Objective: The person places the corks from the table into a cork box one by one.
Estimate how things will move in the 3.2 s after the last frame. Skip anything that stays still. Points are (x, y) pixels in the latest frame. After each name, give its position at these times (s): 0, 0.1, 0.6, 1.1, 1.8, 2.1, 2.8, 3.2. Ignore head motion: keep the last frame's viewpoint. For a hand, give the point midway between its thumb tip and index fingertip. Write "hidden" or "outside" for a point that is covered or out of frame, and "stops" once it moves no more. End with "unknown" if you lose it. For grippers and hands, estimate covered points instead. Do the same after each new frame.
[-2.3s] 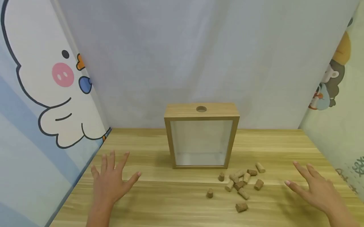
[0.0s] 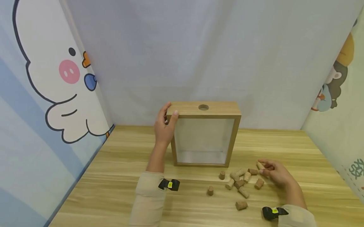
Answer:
long pale cork: (260, 166) (261, 167) (266, 167) (262, 165) (255, 141) (248, 128) (225, 96) (210, 97)
right hand: (252, 162) (252, 163) (257, 163) (254, 161) (248, 140) (243, 126) (219, 97) (205, 98)

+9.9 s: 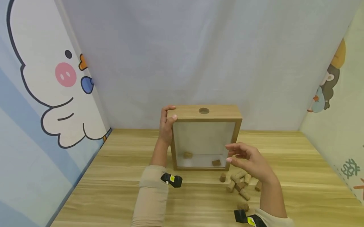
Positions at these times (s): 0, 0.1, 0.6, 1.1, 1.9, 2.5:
short brown cork: (222, 178) (222, 178) (222, 178) (222, 177) (224, 166) (225, 146)
right hand: (223, 151) (223, 154) (223, 165) (218, 172) (219, 163) (221, 144)

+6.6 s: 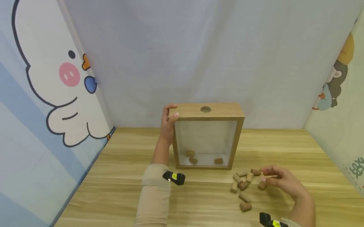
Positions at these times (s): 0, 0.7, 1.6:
tan cork: (263, 184) (263, 184) (253, 166)
right hand: (254, 171) (255, 181) (245, 162)

